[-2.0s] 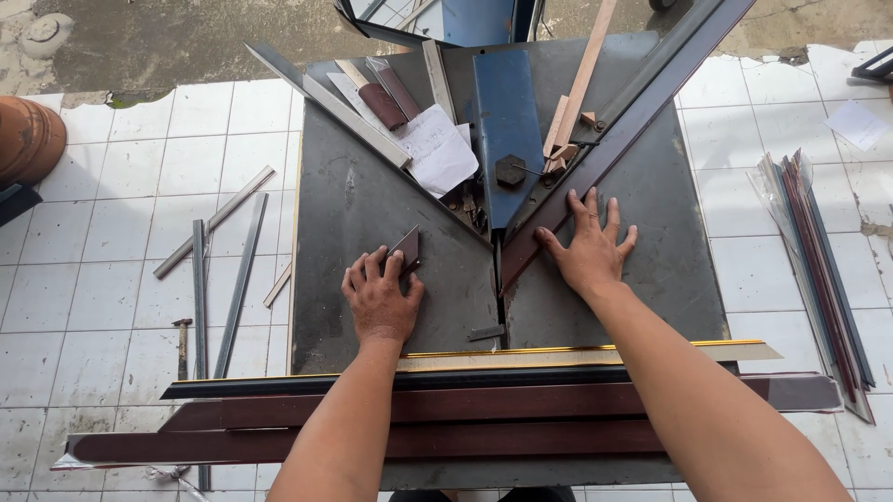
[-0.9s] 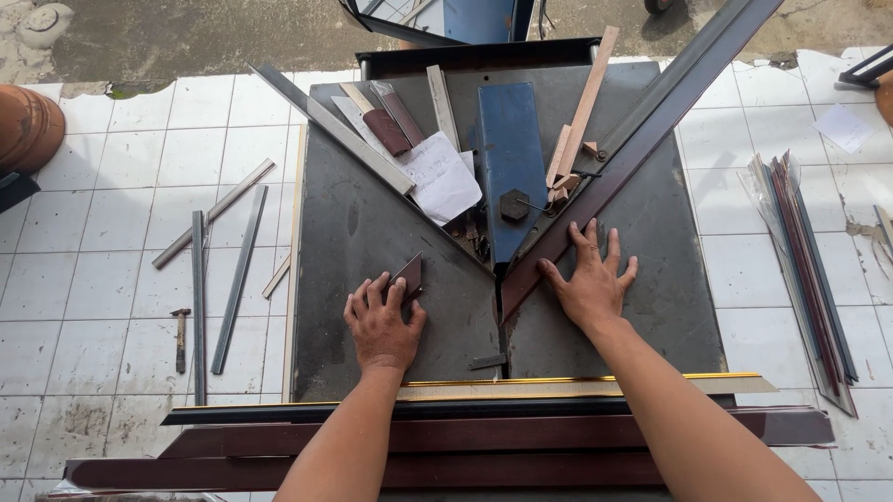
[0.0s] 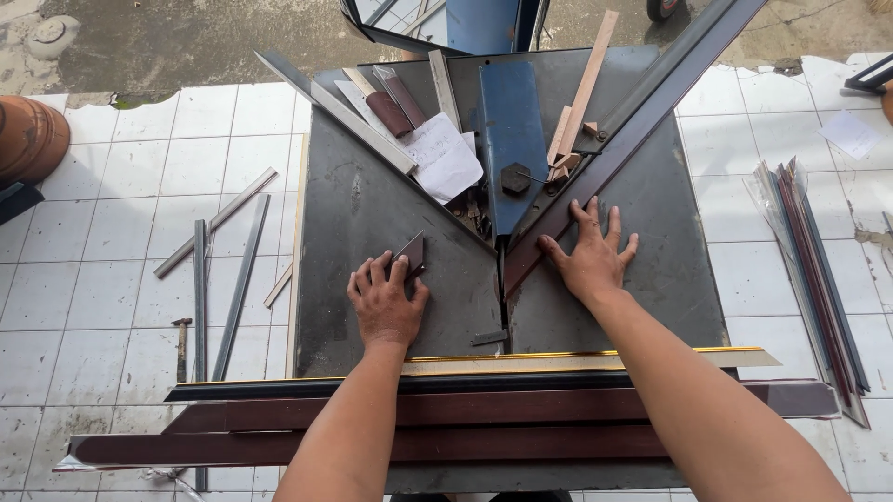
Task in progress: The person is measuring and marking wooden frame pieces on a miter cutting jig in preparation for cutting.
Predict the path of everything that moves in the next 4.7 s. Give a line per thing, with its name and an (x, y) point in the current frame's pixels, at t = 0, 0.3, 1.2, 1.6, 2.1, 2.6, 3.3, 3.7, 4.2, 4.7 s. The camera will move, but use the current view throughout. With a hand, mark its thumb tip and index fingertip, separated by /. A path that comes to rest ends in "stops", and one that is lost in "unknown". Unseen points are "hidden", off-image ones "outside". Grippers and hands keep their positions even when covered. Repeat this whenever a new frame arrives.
maroon frame moulding with mitered ends: (639, 128) (640, 143) (634, 138) (624, 116) (628, 118) (633, 134) (630, 130) (629, 119) (633, 113) (630, 105)
small maroon offcut: (406, 261) (403, 280) (403, 282) (403, 245) (405, 251) (401, 276) (402, 276) (405, 251) (404, 242) (401, 251)
left hand: (414, 282)/(404, 264) (413, 304)/(401, 285) (413, 306)/(401, 288) (411, 267)/(400, 250) (413, 271)/(402, 254) (411, 298)/(400, 280) (410, 298)/(399, 280) (413, 273)/(402, 256) (412, 265)/(402, 247) (411, 273)/(400, 254)
right hand: (544, 237)/(573, 204) (542, 256)/(573, 223) (543, 259)/(571, 226) (537, 220)/(566, 188) (539, 227)/(568, 195) (540, 251)/(568, 218) (538, 250)/(568, 221) (540, 226)/(569, 197) stops

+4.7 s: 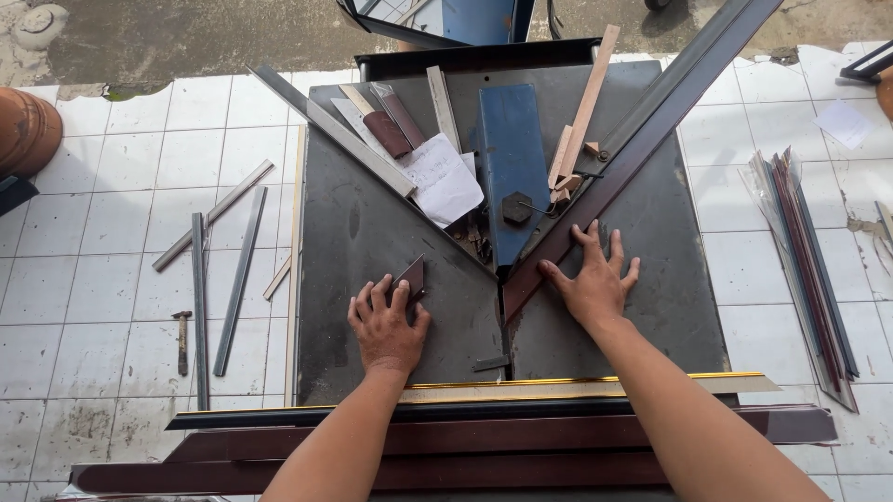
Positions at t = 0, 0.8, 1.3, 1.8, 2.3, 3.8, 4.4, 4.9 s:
maroon frame moulding with mitered ends: (642, 145) (641, 122) (649, 155) (653, 212) (537, 386) hidden hidden (500, 407)
small maroon offcut: (406, 284) (410, 256) (397, 295) (397, 295) (397, 295) hidden hidden hidden
left hand: (416, 308)/(405, 289) (420, 280)/(410, 261) (485, 344)/(456, 313) (516, 369)/(505, 344) (301, 425)/(291, 388) (747, 260)/(744, 246) (752, 264)/(741, 243) (646, 360)/(643, 344)
right hand: (544, 262)/(575, 231) (544, 235)/(574, 203) (550, 301)/(567, 260) (597, 275)/(586, 254) (580, 426)/(573, 389) (716, 219)/(691, 208) (703, 202)/(691, 195) (680, 377)/(668, 359)

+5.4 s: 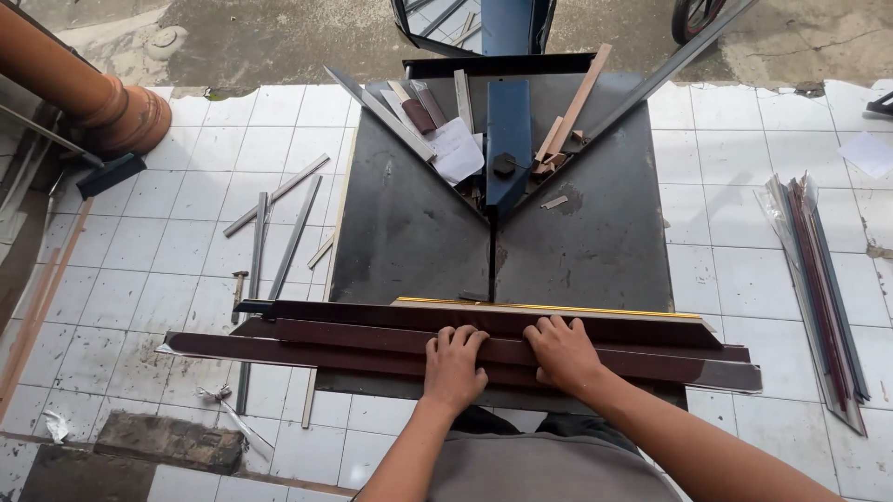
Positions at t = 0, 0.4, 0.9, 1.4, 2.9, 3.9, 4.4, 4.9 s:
long maroon moulding with plastic-wrapped tip: (412, 365) (412, 365) (412, 365) (388, 362) (360, 230) (382, 137) (377, 116) (379, 123)
maroon moulding with taped end: (513, 353) (496, 339) (433, 352) (421, 342) stops
left hand: (479, 370)/(484, 338) (427, 350)/(439, 322) (400, 363)/(409, 336) (402, 375)/(406, 353) (346, 241)/(362, 216) (459, 207)/(430, 185) (445, 188)/(418, 166) (450, 194)/(423, 173)
right hand: (545, 369)/(532, 336) (514, 361)/(509, 329) (543, 376)/(537, 345) (519, 394)/(514, 373) (542, 331)/(545, 295) (557, 214)/(566, 201) stops

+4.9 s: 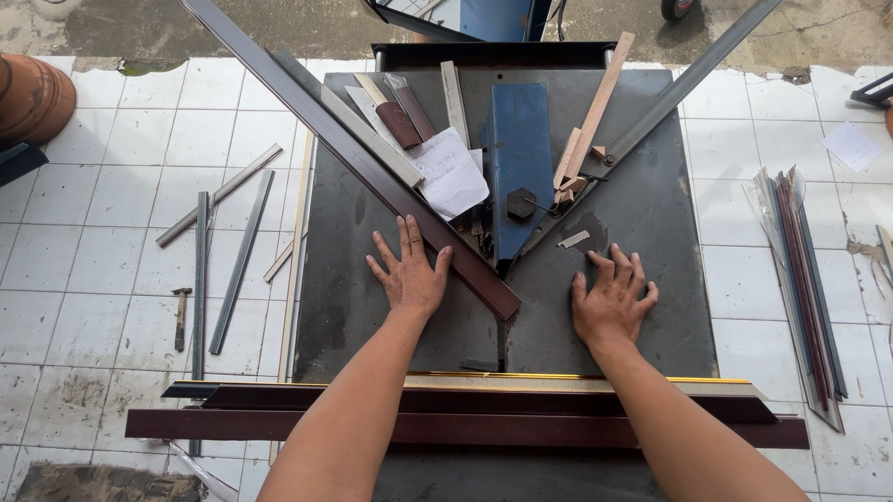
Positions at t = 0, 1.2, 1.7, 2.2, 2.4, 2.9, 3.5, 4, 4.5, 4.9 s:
long maroon moulding with plastic-wrapped tip: (349, 156) hidden (350, 186) (341, 205) (340, 197) (348, 194) (386, 164) stops
beige moulding with gold edge: (569, 383) (569, 383) (569, 383) (568, 404) (559, 396) stops
small maroon corner offcut: hidden (513, 300) (554, 332) (544, 383) (532, 375) (500, 352) (768, 344) (667, 217) hidden hidden
right hand: (581, 275)/(591, 261) (580, 261)/(592, 251) (551, 351)/(554, 335) (538, 409)/(546, 404) (473, 381)/(488, 381) (493, 371)/(503, 377) (801, 322)/(787, 313) (683, 222)/(672, 212) (645, 221)/(651, 237) (741, 231)/(734, 227)

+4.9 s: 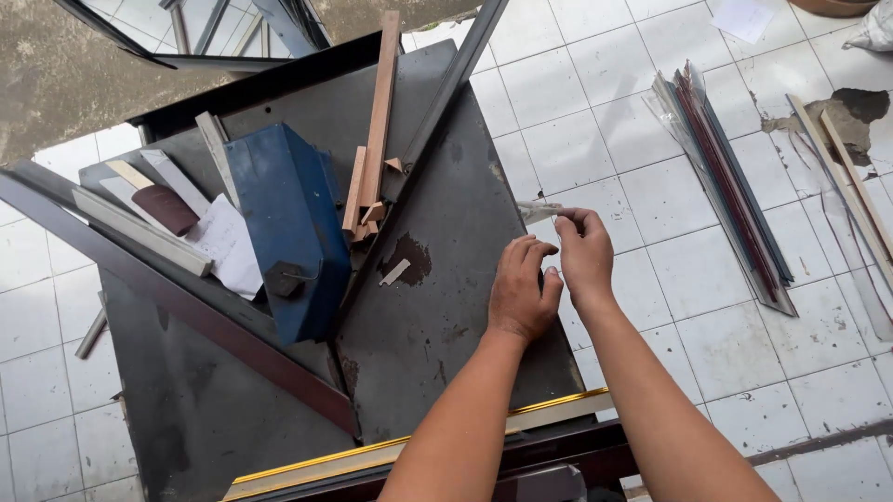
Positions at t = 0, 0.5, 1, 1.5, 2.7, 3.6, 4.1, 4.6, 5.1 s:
long maroon moulding with plastic-wrapped tip: (160, 290) (90, 305) outside (389, 294) (451, 430) (355, 398) (345, 381) (341, 417) (364, 425)
black moulding with gold edge: (319, 487) (319, 487) (319, 487) (319, 487) (319, 487) (293, 497) (398, 450) (372, 403) (320, 446)
left hand: (553, 272)/(553, 253) (210, 490)/(210, 479) (18, 493)/(84, 442) outside outside outside outside/(58, 477) outside outside
right hand: (560, 221)/(560, 212) (293, 461)/(271, 403) outside outside (406, 481)/(401, 445) outside outside/(386, 466) (394, 451)/(419, 410) (362, 463)/(371, 433)

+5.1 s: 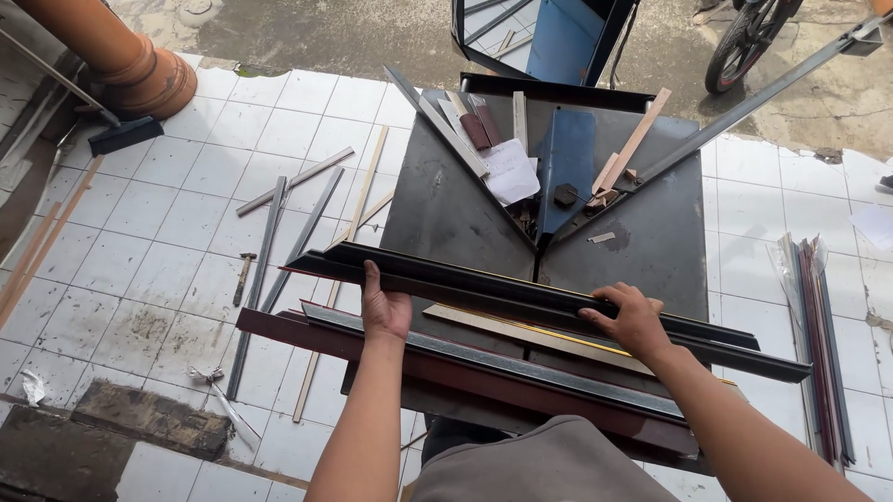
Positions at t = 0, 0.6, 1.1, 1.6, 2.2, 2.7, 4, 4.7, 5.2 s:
long maroon moulding with plastic-wrapped tip: (544, 314) (534, 305) (533, 312) (533, 316) (517, 309) (492, 315) (438, 304) (362, 305) (368, 303)
black moulding with gold edge: (544, 294) (540, 292) (537, 296) (537, 299) (520, 294) (491, 302) (441, 290) (369, 295) (375, 295)
dark marking pen: hidden hidden hidden hidden (567, 295) (518, 307) (500, 293) (260, 228) (257, 238)
left hand: (369, 257)/(373, 252) (372, 242)/(375, 244) (369, 257)/(374, 257) (367, 265)/(374, 264) (351, 261)/(357, 260) (306, 274)/(328, 256) (311, 270)/(317, 264) (285, 256)/(280, 255) (295, 263)/(297, 250)
right hand: (583, 310)/(589, 298) (583, 308)/(591, 286) (550, 353)/(543, 348) (556, 358)/(558, 354) (558, 284)/(546, 274) (492, 309)/(496, 297) (477, 298)/(480, 295) (256, 249)/(231, 234) (238, 253)/(228, 248)

